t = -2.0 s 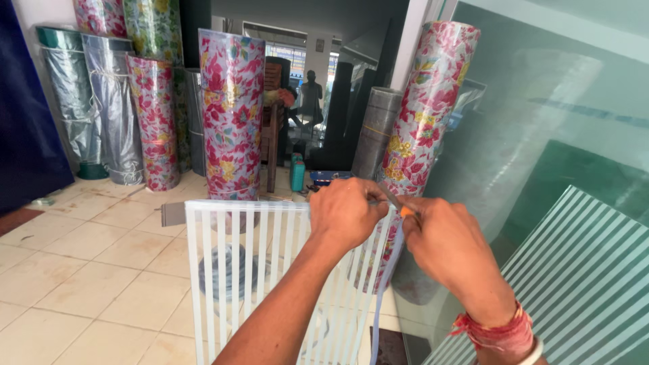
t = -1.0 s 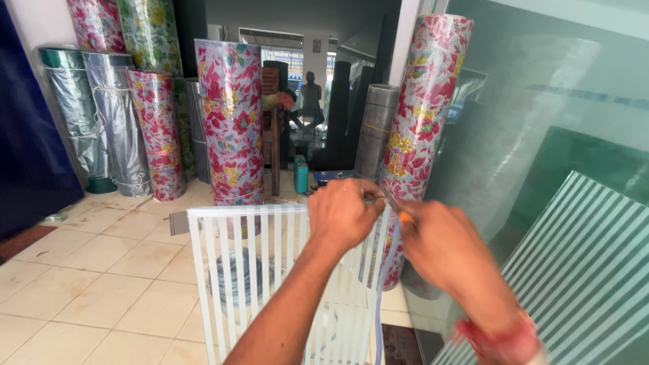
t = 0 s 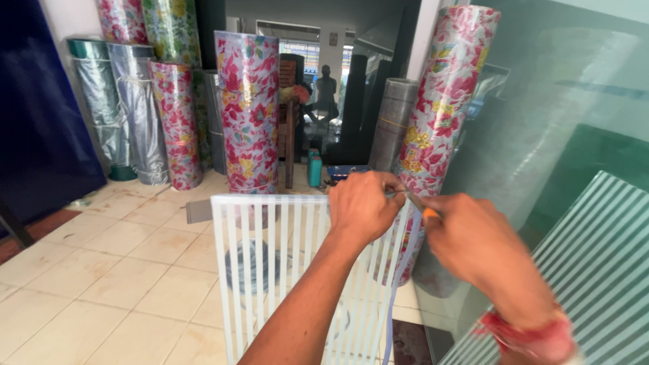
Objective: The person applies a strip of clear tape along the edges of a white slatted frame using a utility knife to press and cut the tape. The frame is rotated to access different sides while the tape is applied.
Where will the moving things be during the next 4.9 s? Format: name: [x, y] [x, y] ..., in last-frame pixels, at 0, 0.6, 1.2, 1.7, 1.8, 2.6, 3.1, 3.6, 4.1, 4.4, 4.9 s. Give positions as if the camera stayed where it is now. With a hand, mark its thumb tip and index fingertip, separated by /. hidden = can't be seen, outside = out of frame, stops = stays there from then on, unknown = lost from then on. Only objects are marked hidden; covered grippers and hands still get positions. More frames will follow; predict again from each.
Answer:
white-striped glass panel: [306, 294] [308, 292] [302, 295] [301, 297] [303, 294] [312, 294] [314, 324] [316, 359] [287, 355] [282, 347] [231, 364]
orange-handled utility knife: [425, 210] [487, 220] [457, 213] [432, 248] [431, 250] [419, 240] [426, 258] [408, 349] outside outside [364, 357]
clear edging tape strip: [410, 238] [417, 231] [438, 230] [409, 245] [409, 244] [402, 233] [410, 249] [423, 283] [382, 274] [364, 252] [273, 255]
left hand: [404, 195]/[401, 189] [406, 214]/[403, 190] [396, 218]/[394, 204] [398, 219]/[401, 195] [398, 220]/[400, 200] [334, 232]/[329, 203] [335, 242]/[333, 215] [340, 273]/[332, 241] [295, 256]/[291, 222] [271, 223]/[271, 195] [115, 256]/[119, 220]
right hand: [434, 221]/[428, 213] [458, 227]/[457, 222] [429, 221]/[421, 203] [408, 243]/[405, 226] [407, 244]/[405, 227] [396, 230]/[411, 213] [398, 241]/[420, 219] [364, 364]/[374, 348] outside outside outside

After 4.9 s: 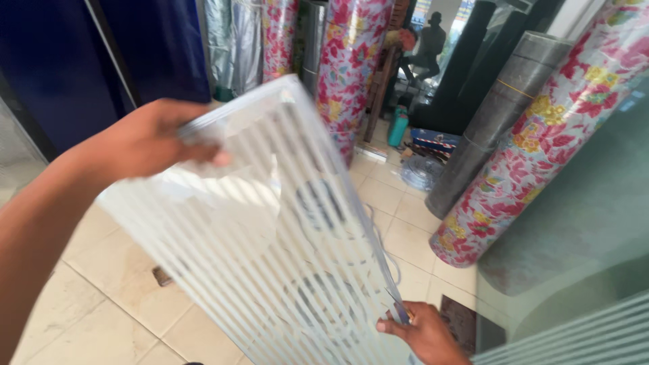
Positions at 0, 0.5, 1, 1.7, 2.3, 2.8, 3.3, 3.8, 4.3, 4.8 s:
white-striped glass panel: [294, 279] [304, 271] [308, 327] [315, 297] [307, 316] [303, 317] [291, 320] [297, 320] [303, 324] [309, 332]
orange-handled utility knife: [410, 318] [427, 221] [388, 278] [390, 235] [258, 230] [163, 240] [188, 230] [188, 248] [225, 227] [214, 273]
clear edging tape strip: [350, 198] [250, 186] [247, 284] [262, 239] [200, 252] [143, 262] [150, 261] [148, 274] [187, 263] [176, 272]
left hand: [225, 158]/[230, 128] [37, 281]/[30, 256] outside/[75, 347] [144, 292]/[118, 259] [144, 294]/[121, 264] [139, 304]/[112, 268] [127, 301]/[94, 274] [140, 303]/[127, 282] [138, 306]/[139, 280] [160, 291]/[154, 275]
right hand: [377, 325]/[391, 323] [412, 248]/[417, 232] [377, 296]/[372, 272] [379, 265]/[383, 248] [243, 276]/[243, 241] [149, 268]/[161, 270] [170, 252]/[161, 253] [174, 275]/[151, 270] [215, 257]/[197, 253] [231, 263]/[192, 266]

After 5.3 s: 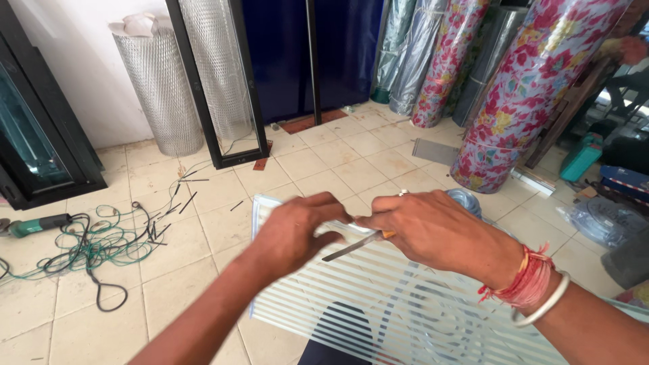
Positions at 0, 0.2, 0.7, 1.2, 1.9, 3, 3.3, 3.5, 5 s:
white-striped glass panel: [446, 319] [453, 319] [450, 318] [448, 317] [452, 312] [466, 326] [464, 334] [468, 340] [472, 339]
orange-handled utility knife: [372, 238] [396, 235] [436, 214] [429, 228] [442, 256] [480, 257] [468, 259] [465, 271] [506, 291]
clear edging tape strip: [355, 225] [365, 227] [385, 224] [384, 232] [406, 244] [427, 246] [426, 248] [426, 246] [466, 261]
left hand: [341, 238]/[344, 222] [349, 238]/[345, 224] [350, 233]/[354, 220] [359, 239]/[366, 228] [394, 256]/[391, 242] [396, 254]/[411, 244] [395, 255]/[408, 243] [393, 253]/[408, 241] [432, 264]/[446, 253]
right hand: [387, 236]/[351, 219] [403, 243]/[365, 221] [425, 229]/[398, 218] [424, 235]/[392, 228] [437, 265]/[404, 238] [484, 262]/[429, 246] [483, 260]/[438, 243] [487, 263]/[439, 242] [517, 282]/[478, 258]

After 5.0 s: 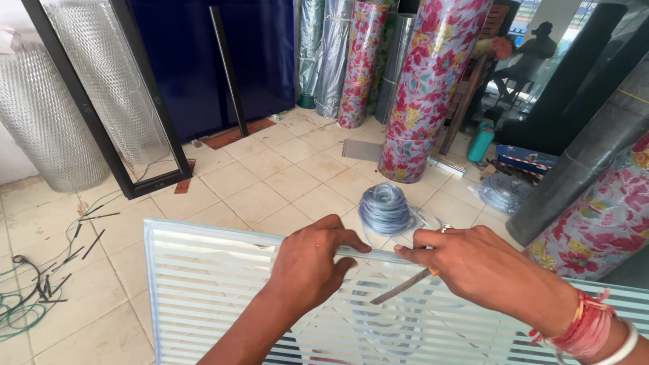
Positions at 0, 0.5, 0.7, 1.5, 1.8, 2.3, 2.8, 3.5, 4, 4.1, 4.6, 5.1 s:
white-striped glass panel: [396, 330] [396, 330] [409, 336] [411, 342] [410, 340] [411, 337] [415, 339] [418, 344] [411, 334] [416, 336] [321, 309] [280, 335]
orange-handled utility knife: [419, 277] [467, 270] [460, 257] [466, 289] [480, 286] [532, 258] [516, 280] [535, 300] [539, 302] [549, 298] [518, 311] [410, 307]
clear edging tape strip: [382, 255] [420, 262] [417, 261] [423, 268] [441, 271] [464, 269] [467, 283] [480, 282] [453, 276] [454, 277] [414, 279] [363, 293]
left hand: [353, 265]/[363, 251] [391, 274]/[408, 258] [388, 276]/[404, 260] [389, 277]/[403, 264] [428, 284]/[434, 267] [432, 288]/[435, 275] [432, 293]/[453, 281] [434, 286]/[465, 276] [372, 288]/[350, 269] [378, 283]/[353, 269] [270, 265]/[253, 246] [263, 293]/[268, 265]
right hand: [426, 266]/[393, 250] [444, 266]/[422, 250] [459, 258]/[425, 243] [490, 281]/[434, 264] [492, 290]/[448, 270] [516, 270]/[481, 248] [533, 286]/[494, 270] [557, 299]/[496, 271] [539, 309]/[535, 285] [540, 305]/[539, 283] [518, 320]/[495, 289] [403, 316]/[398, 300]

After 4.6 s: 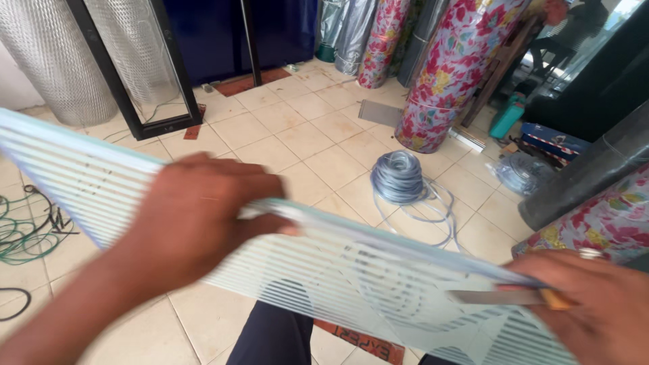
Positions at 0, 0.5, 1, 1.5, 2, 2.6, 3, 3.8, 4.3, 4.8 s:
white-striped glass panel: [335, 274] [289, 293] [337, 285] [336, 279] [341, 279] [337, 276] [333, 270] [329, 278] [330, 281] [326, 268]
orange-handled utility knife: [532, 297] [424, 281] [437, 225] [462, 209] [467, 220] [464, 231] [471, 243] [531, 239] [533, 256] [575, 253]
clear edging tape strip: [436, 255] [376, 262] [386, 229] [396, 217] [407, 221] [418, 226] [433, 232] [465, 235] [475, 238] [503, 248]
left hand: [292, 227]/[273, 205] [280, 254]/[287, 226] [359, 238]/[366, 222] [363, 227]/[366, 212] [393, 232]/[394, 217] [390, 233]/[405, 218] [419, 245]/[426, 229] [437, 244]/[442, 228] [440, 242]/[452, 229] [468, 258]/[478, 245]
right hand: [530, 305]/[513, 273] [416, 289]/[412, 273] [408, 244]/[405, 217] [437, 222]/[423, 216] [467, 228]/[428, 220] [472, 235]/[430, 217] [478, 246]/[433, 220] [540, 246]/[483, 228] [541, 264]/[488, 229] [540, 261]/[527, 233]

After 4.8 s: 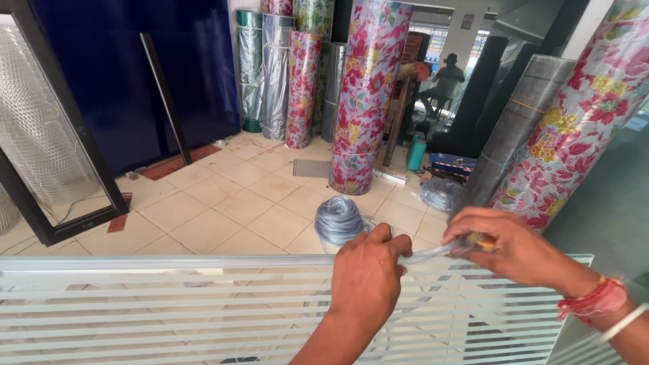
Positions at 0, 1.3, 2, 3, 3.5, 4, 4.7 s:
white-striped glass panel: [279, 319] [278, 334] [281, 323] [293, 329] [292, 332] [294, 335] [301, 338]
orange-handled utility knife: [477, 241] [491, 278] [516, 224] [492, 258] [494, 266] [540, 270] [552, 266]
clear edging tape strip: [426, 253] [443, 263] [453, 245] [448, 259] [454, 264] [492, 268] [495, 271]
left hand: [401, 270]/[406, 256] [411, 271]/[428, 264] [420, 267]/[423, 252] [430, 275]/[437, 260] [431, 275]/[441, 264] [459, 277]/[475, 268] [457, 275]/[483, 268]
right hand: [456, 256]/[440, 236] [506, 268]/[449, 251] [487, 237]/[479, 226] [501, 260]/[448, 246] [516, 264]/[461, 248] [539, 283]/[494, 254] [559, 273]/[500, 258]

